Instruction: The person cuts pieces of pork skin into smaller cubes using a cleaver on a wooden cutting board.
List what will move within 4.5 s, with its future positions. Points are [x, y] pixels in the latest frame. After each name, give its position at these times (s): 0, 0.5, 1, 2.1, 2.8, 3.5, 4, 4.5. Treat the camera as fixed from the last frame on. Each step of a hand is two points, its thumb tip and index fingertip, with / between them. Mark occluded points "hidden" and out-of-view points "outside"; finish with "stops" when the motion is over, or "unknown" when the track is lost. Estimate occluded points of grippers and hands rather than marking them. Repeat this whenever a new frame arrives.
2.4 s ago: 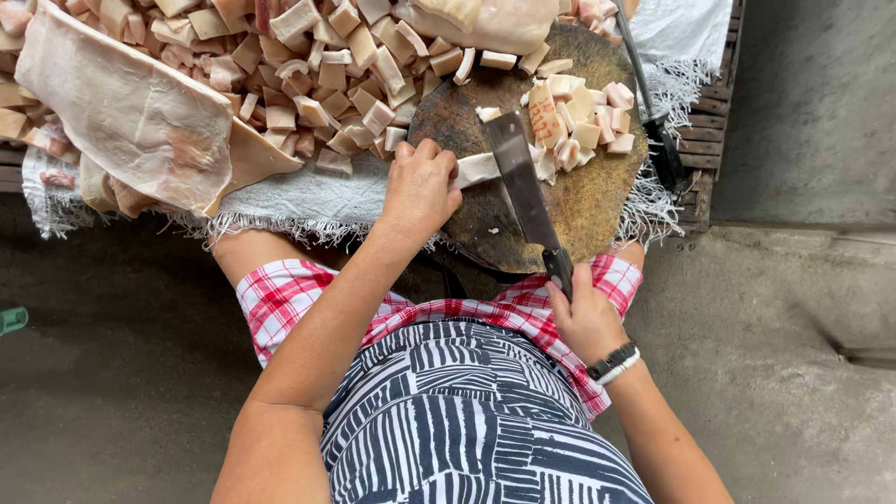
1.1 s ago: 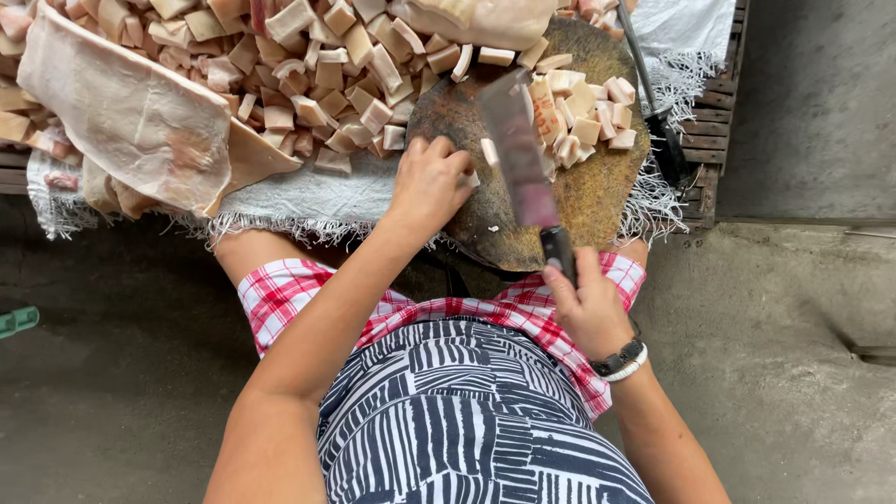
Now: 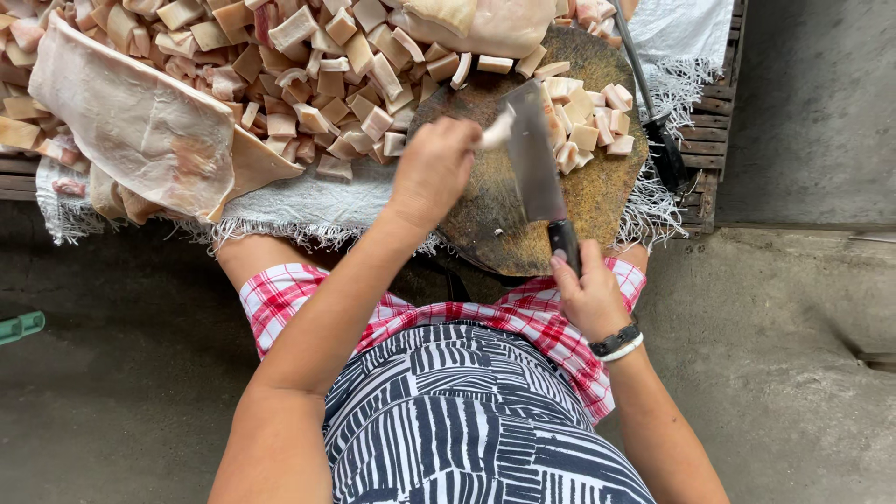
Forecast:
steel cleaver with black handle: [542, 179] [571, 185] [564, 167] [636, 152] [554, 185] [534, 207] [531, 179] [624, 145]
pork skin strip: [496, 132] [493, 168] [473, 167] hidden hidden hidden hidden hidden
pork skin strip: hidden hidden hidden [528, 116] [519, 124] [492, 173] [495, 173] hidden
left hand: [469, 153]/[474, 139] [464, 191]/[462, 180] [457, 167]/[452, 160] [516, 116]/[516, 95] [498, 150]/[501, 133] [478, 196]/[472, 182] [474, 191]/[468, 181] [529, 163]/[523, 149]
right hand: [551, 262]/[564, 259] [569, 280]/[589, 272] [552, 279]/[572, 266] [613, 265]/[623, 258] [563, 267]/[578, 267] [553, 280]/[578, 278] [545, 267]/[569, 265] [605, 260]/[617, 259]

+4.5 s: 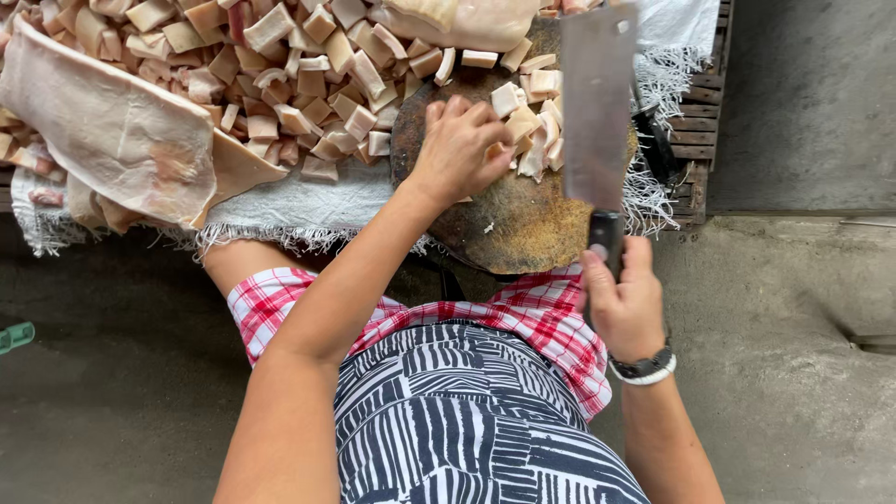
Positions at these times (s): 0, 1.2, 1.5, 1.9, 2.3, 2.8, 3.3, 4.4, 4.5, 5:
steel cleaver with black handle: [599, 140] [657, 147] [509, 203] [538, 174] [600, 146] [573, 141] [540, 159] [502, 192] [521, 185] [542, 162]
pork skin strip: hidden [545, 111] [444, 90] [468, 168] [464, 168] [454, 172] [476, 157] hidden hidden hidden
short ragged pork skin piece: hidden hidden hidden hidden hidden hidden hidden [459, 142] [474, 152] [466, 164]
left hand: [507, 160]/[500, 147] [544, 135]/[533, 132] [443, 101]/[442, 84] [464, 181]/[460, 161] [451, 180]/[440, 164] [440, 174]/[430, 159] [477, 163]/[469, 150] [442, 139]/[439, 133] [454, 157]/[449, 152] [427, 163]/[421, 158]
right hand: [586, 256]/[598, 255] [618, 268]/[630, 260] [540, 296]/[552, 291] [548, 260]/[564, 255] [557, 273]/[579, 262] [550, 272]/[569, 265] [557, 267]/[571, 266] [522, 279]/[535, 277] [533, 272]/[546, 269] [531, 272]/[556, 259]

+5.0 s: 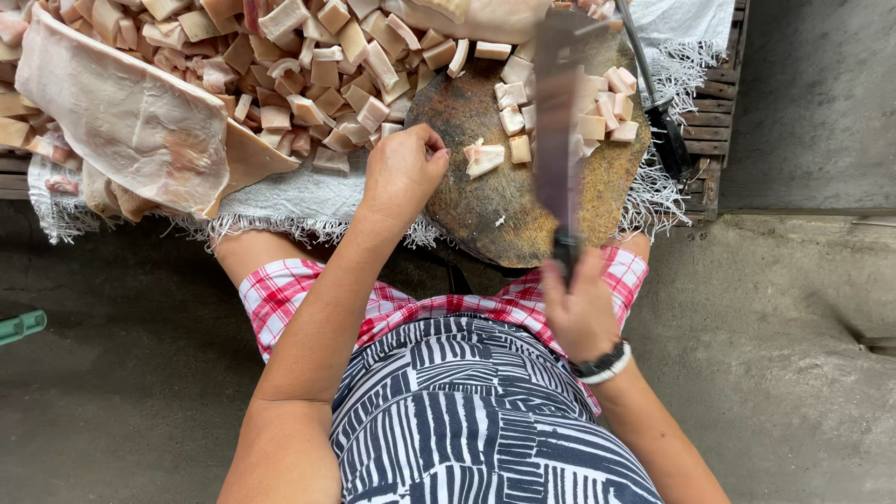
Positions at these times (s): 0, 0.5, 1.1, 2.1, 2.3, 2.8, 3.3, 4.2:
steel cleaver with black handle: [560, 154] [544, 178] [718, 117] [662, 48] [659, 26] outside outside outside
honing steel with black handle: [645, 77] [645, 77] [645, 77] [645, 77] [645, 77] [645, 77] [673, 50] [788, 22]
small heap of pork skin cubes: [581, 112] [581, 112] [619, 106] [630, 59] [645, 16] outside stops
left hand: [445, 157]/[438, 152] [470, 164]/[462, 142] [585, 139]/[584, 88] [594, 154]/[608, 71] [596, 112]/[618, 48] outside [681, 126]/[673, 117] [711, 119]/[690, 0]
right hand: [548, 266]/[573, 253] [558, 266]/[575, 262] [667, 232]/[681, 229] [649, 121]/[671, 116] [650, 95]/[671, 94] [776, 44]/[803, 47] [796, 24]/[832, 25] outside

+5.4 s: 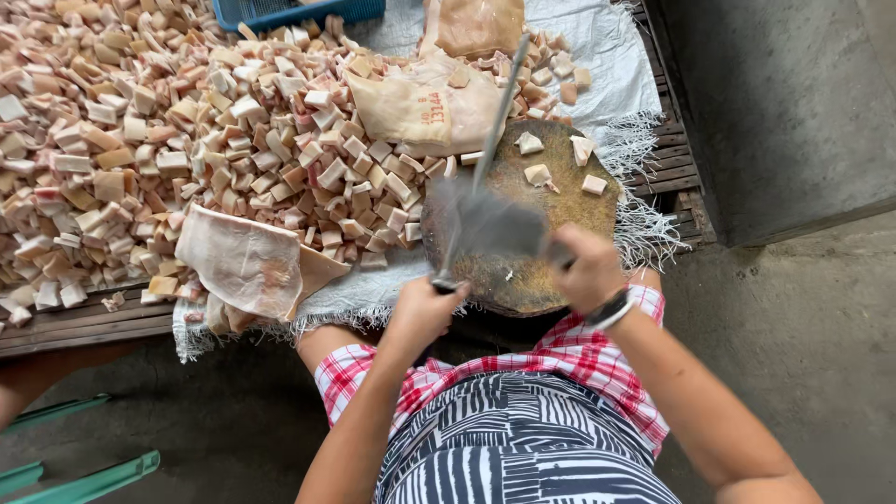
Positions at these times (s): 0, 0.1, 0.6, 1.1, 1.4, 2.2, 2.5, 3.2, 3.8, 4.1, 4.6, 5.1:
steel cleaver with black handle: [497, 228] [466, 283] [551, 215] [556, 198] [556, 175] [506, 255] [536, 227] [534, 305] [502, 280] [466, 285] [541, 193] [469, 284]
honing steel with black handle: [483, 168] [521, 172] [507, 191] [504, 188] [494, 184] [511, 186] [504, 199] [534, 211] [545, 187] [541, 183] [499, 196] [532, 181]
left hand: [469, 290]/[457, 303] [487, 281]/[478, 288] [480, 296]/[469, 304] [487, 290]/[476, 300] [486, 288]/[473, 303] [485, 287]/[479, 295] [484, 289]/[479, 291] [479, 295]/[467, 296] [496, 288]/[487, 275] [497, 286]/[486, 289] [494, 296]/[484, 300] [488, 293]/[476, 306]
right hand: [557, 254]/[557, 250] [537, 274]/[538, 272] [566, 255]/[571, 252] [571, 250]/[572, 250] [563, 243]/[562, 239] [554, 270]/[552, 269] [565, 274]/[564, 264] [584, 371]/[587, 357] [563, 262]/[571, 266] [549, 260]/[554, 266] [557, 253]/[557, 249] [555, 264]/[554, 262]

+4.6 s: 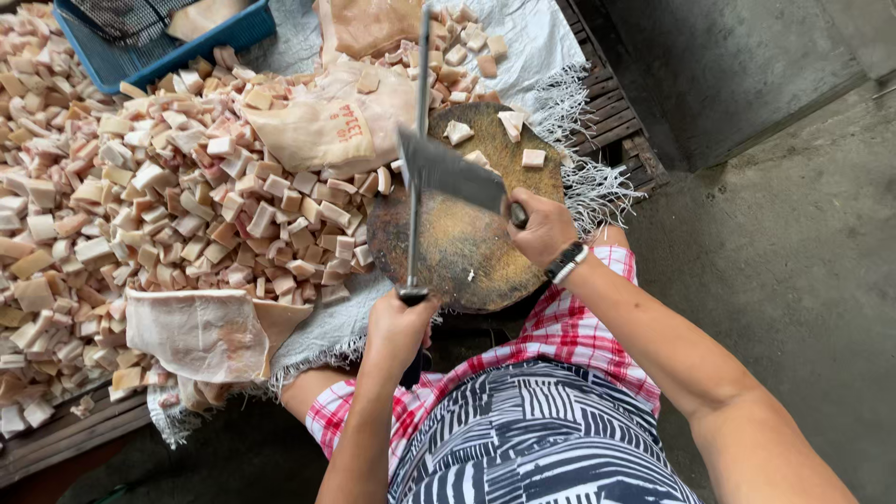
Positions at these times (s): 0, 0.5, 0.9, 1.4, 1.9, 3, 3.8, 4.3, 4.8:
steel cleaver with black handle: [462, 179] [413, 292] [432, 261] [490, 279] [441, 298] [679, 182] [586, 181] [458, 230] [469, 227]
honing steel with black handle: [416, 196] [445, 172] [438, 176] [459, 176] [473, 185] [546, 143] [494, 113] stops
pork skin sheet with red stamp: [311, 137] [311, 137] [311, 137] [311, 137] [311, 137] [311, 137] [311, 137] [294, 138] [354, 129]
left hand: [442, 296]/[435, 303] [436, 295]/[428, 311] [439, 296]/[430, 301] [417, 288]/[404, 292] [420, 297]/[408, 296] [568, 137]/[553, 153] [434, 126]/[412, 105] [281, 139]/[256, 137] [354, 130]/[353, 120]
right hand: [495, 236]/[493, 233] [495, 248]/[492, 247] [489, 247]/[492, 249] [550, 335]/[553, 318] [535, 294]/[534, 289] [623, 265]/[634, 260] [564, 263]/[570, 259] [481, 254]/[468, 271] [501, 268]/[492, 277]

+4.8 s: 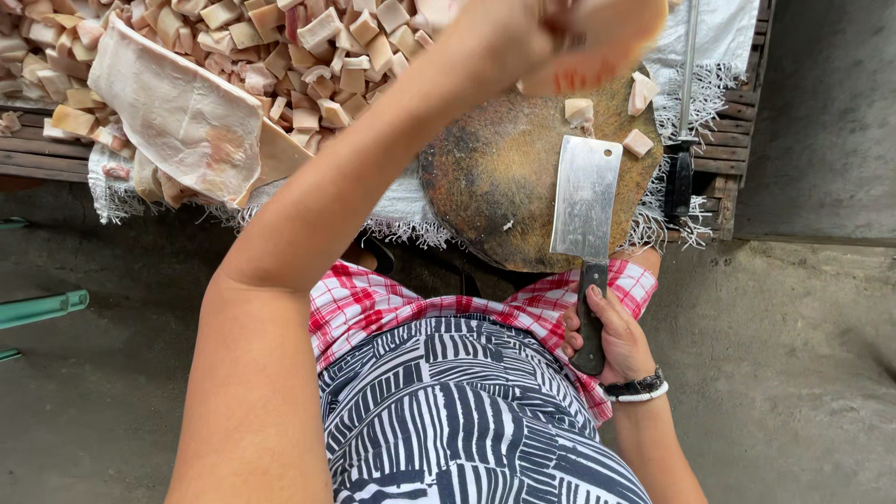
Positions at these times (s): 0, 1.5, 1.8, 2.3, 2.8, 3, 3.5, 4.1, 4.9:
steel cleaver with black handle: [588, 224] [577, 210] [566, 206] [571, 206] [554, 164] [729, 158] [537, 193] [551, 151] [542, 216]
pork skin sheet with red stamp: [599, 45] [495, 178] [499, 182] [506, 183] [497, 184] [495, 182] [489, 189] [496, 191] [497, 193]
left hand: [564, 27]/[571, 12] [437, 250]/[425, 247] [466, 197]/[426, 178] [495, 185]/[485, 175] [476, 186]/[461, 173] [471, 186]/[458, 176] [484, 184]/[465, 163] [484, 191]/[468, 176] [497, 215]/[483, 205]
right hand: [597, 290]/[576, 289] [573, 299]/[582, 286] [565, 294]/[579, 281] [569, 298]/[578, 283] [569, 263]/[585, 250] [607, 273]/[621, 256] [554, 282]/[578, 278] [568, 240]/[577, 241] [559, 302]/[584, 285]

